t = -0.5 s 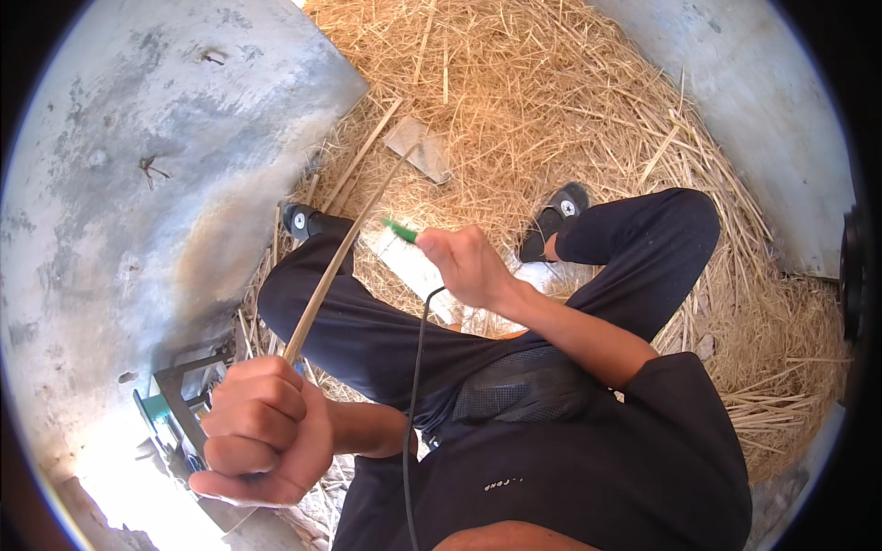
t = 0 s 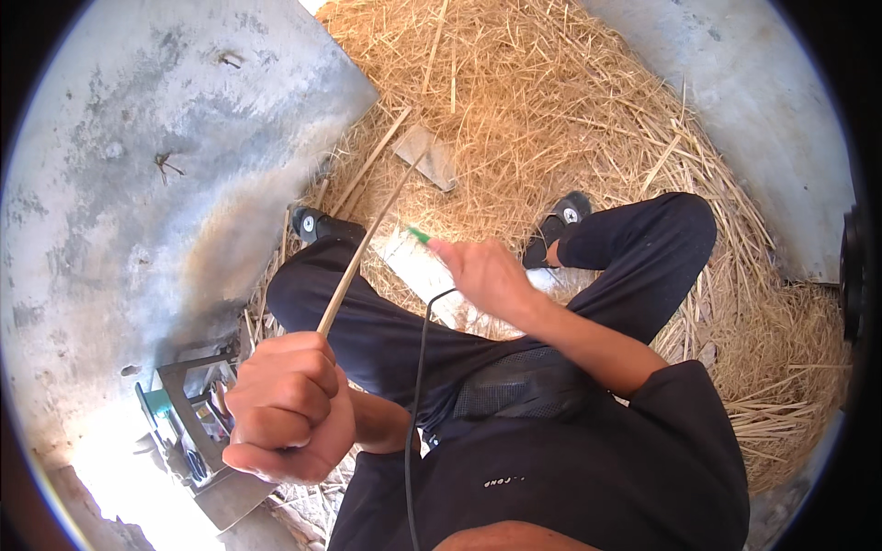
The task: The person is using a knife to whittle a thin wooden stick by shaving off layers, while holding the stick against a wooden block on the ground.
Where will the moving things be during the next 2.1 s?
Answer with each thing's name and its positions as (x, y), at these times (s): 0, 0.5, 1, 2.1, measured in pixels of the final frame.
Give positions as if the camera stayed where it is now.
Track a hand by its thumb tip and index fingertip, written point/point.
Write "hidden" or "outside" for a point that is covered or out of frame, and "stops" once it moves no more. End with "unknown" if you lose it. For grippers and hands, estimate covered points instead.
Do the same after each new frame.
green-handled knife: (416, 233) (381, 303) (422, 237) (372, 271)
thin wooden stick: (361, 249) (373, 250) (373, 249) (353, 272)
left hand: (222, 456)/(305, 431) (248, 475)/(326, 437) (255, 477)/(335, 432) (238, 464)/(317, 428)
right hand: (438, 256)/(455, 262) (428, 305)/(445, 315) (439, 257)/(455, 269) (411, 291)/(443, 297)

